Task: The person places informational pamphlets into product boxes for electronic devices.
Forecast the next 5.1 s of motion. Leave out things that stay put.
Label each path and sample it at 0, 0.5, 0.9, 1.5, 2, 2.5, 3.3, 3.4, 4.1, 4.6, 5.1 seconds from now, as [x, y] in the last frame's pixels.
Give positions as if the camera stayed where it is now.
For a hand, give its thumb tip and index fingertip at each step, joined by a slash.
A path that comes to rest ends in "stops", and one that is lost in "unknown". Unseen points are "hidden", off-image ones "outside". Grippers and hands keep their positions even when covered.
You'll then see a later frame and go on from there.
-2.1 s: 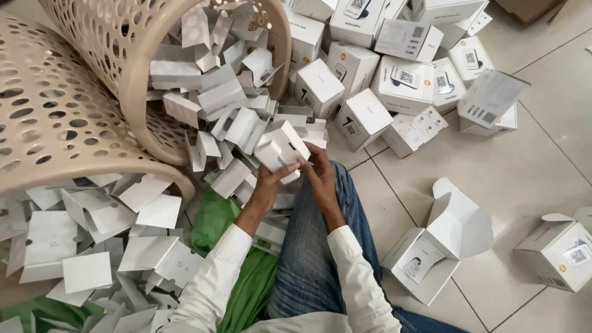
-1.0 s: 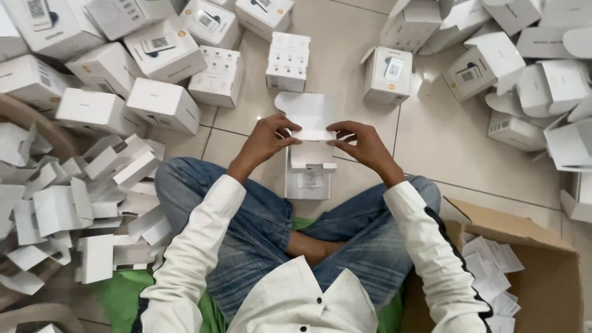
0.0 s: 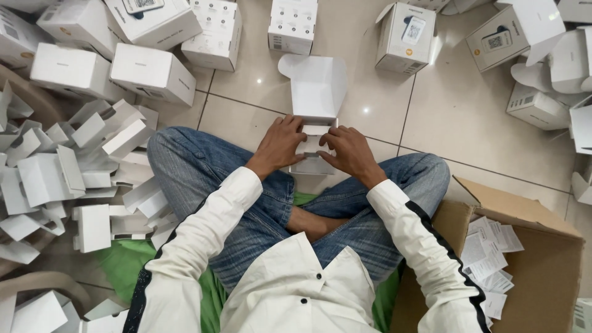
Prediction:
white folded cardboard insert with slot: [314, 143] [317, 139] [324, 143] [317, 156] stops
white notched cardboard cover insert: hidden hidden hidden hidden outside outside [275, 165] [280, 170] [328, 124] [327, 131] [328, 131]
left hand: [305, 159]/[302, 142] [302, 155]/[299, 144] [307, 160]/[302, 151] [51, 272]/[39, 262] outside outside [252, 201]/[223, 155] [257, 195]/[239, 144] [304, 139]/[305, 99] [308, 146]/[306, 107] [309, 146]/[307, 110]
right hand: [321, 155]/[324, 147] [324, 167]/[325, 171] [326, 172]/[329, 174] [106, 239]/[105, 233] outside outside [291, 183]/[289, 166] [318, 176]/[331, 139] [350, 143]/[351, 101] [343, 153]/[344, 116] [347, 150]/[349, 111]

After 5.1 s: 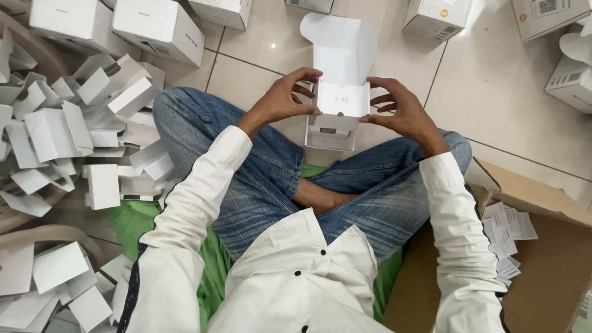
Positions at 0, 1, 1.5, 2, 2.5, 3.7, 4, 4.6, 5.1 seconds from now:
white product box with QR code lid: [332, 127] [332, 127] [332, 127] [341, 115] [345, 117] [344, 105] [343, 107] [343, 107] [344, 101]
left hand: [319, 117]/[320, 75] [324, 126]/[332, 76] [319, 129]/[330, 72] [341, 64]/[328, 33] [333, 124]/[332, 76] [325, 115]/[315, 87] [328, 135]/[317, 111] [322, 125]/[314, 115] [326, 128]/[314, 96]
right hand: [361, 123]/[367, 79] [350, 123]/[362, 76] [348, 130]/[349, 79] [377, 65]/[396, 43] [363, 117]/[382, 84] [365, 117]/[383, 92] [359, 130]/[369, 109] [354, 132]/[363, 132] [346, 137]/[377, 92]

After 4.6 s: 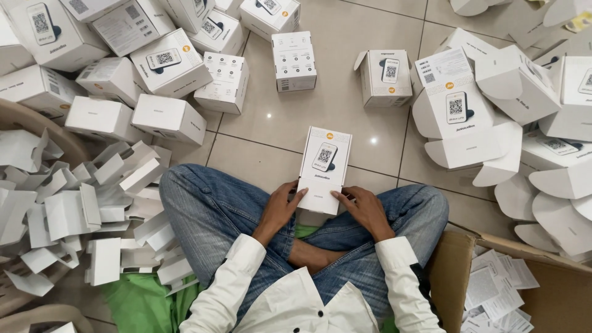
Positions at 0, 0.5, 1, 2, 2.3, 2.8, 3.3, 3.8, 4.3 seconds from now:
white product box with QR code lid: [323, 172] [323, 168] [323, 137] [310, 160] [288, 148] hidden hidden hidden hidden
left hand: [305, 190]/[298, 182] [309, 192]/[296, 167] [306, 139]/[298, 125] [289, 171]/[288, 165] [270, 167]/[267, 156] [114, 111]/[70, 86] [252, 156]/[239, 130] [429, 139]/[422, 110] [444, 101]/[409, 84]
right hand: [334, 194]/[342, 192] [327, 199]/[348, 159] [340, 138]/[351, 123] [331, 172]/[335, 164] [313, 158]/[317, 149] [158, 135]/[147, 108] [340, 151]/[336, 138] [555, 153]/[553, 140] [464, 107]/[487, 89]

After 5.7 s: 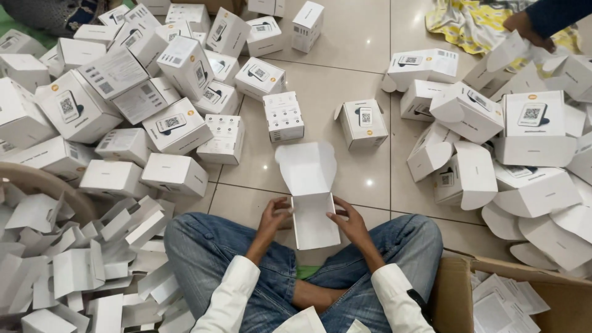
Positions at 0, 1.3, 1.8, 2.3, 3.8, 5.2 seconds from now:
white product box with QR code lid: [314, 218] [300, 216] stops
small bunch of printed pamphlets: hidden hidden [494, 323] [534, 317] [530, 305] [456, 284]
left hand: [286, 206]/[289, 204] outside outside/[530, 299] [559, 317]/[569, 320] [575, 310]/[570, 305] [470, 289]/[465, 265]
right hand: [327, 213]/[333, 194] outside outside outside outside [449, 323]/[526, 276]

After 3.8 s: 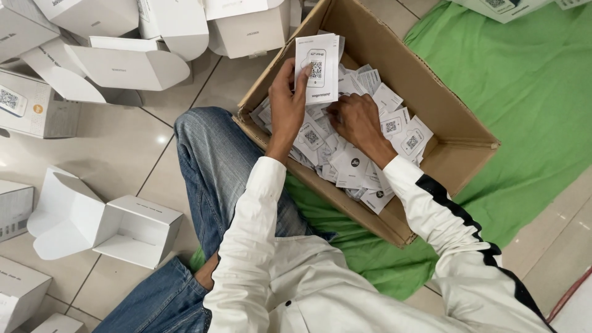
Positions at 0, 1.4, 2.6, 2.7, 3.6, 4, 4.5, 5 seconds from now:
small bunch of printed pamphlets: [317, 69] [221, 171] [103, 246] [106, 242] [107, 239] [117, 261] stops
left hand: [308, 67]/[308, 62] [212, 182]/[197, 157] [99, 258]/[66, 250] [103, 251]/[67, 245] [89, 245]/[71, 246] [63, 305]/[51, 288] outside outside
right hand: [329, 118]/[332, 113] [217, 240]/[165, 173] [91, 242]/[82, 230] [91, 242]/[81, 229] [94, 244]/[87, 230] outside/[44, 331] outside outside

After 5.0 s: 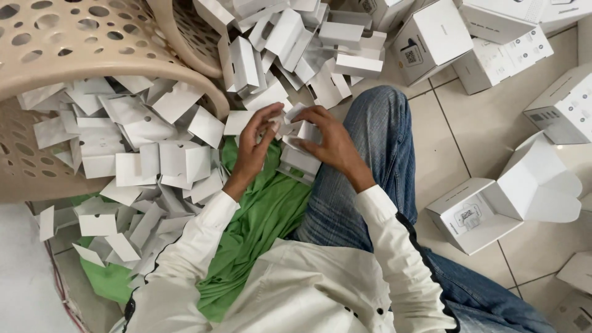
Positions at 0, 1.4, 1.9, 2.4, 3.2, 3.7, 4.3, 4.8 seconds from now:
white folded cardboard insert with slot: [298, 131] [523, 238] [509, 229] [498, 227] [474, 222] [474, 222] hidden hidden
white notched cardboard cover insert: hidden hidden hidden hidden [209, 200] [288, 139] [550, 199] [564, 215]
left hand: [278, 125]/[280, 105] [513, 220]/[526, 211] [504, 210]/[507, 205] [436, 165]/[444, 154] [198, 209]/[185, 206] [251, 179]/[237, 125] [499, 191]/[543, 147] [539, 204]/[568, 180]
right hand: [297, 143]/[297, 119] [538, 254]/[552, 244] [524, 244]/[527, 238] [487, 179]/[495, 168] [218, 205]/[197, 188] [313, 128]/[310, 114] [560, 238]/outside [560, 249]/outside

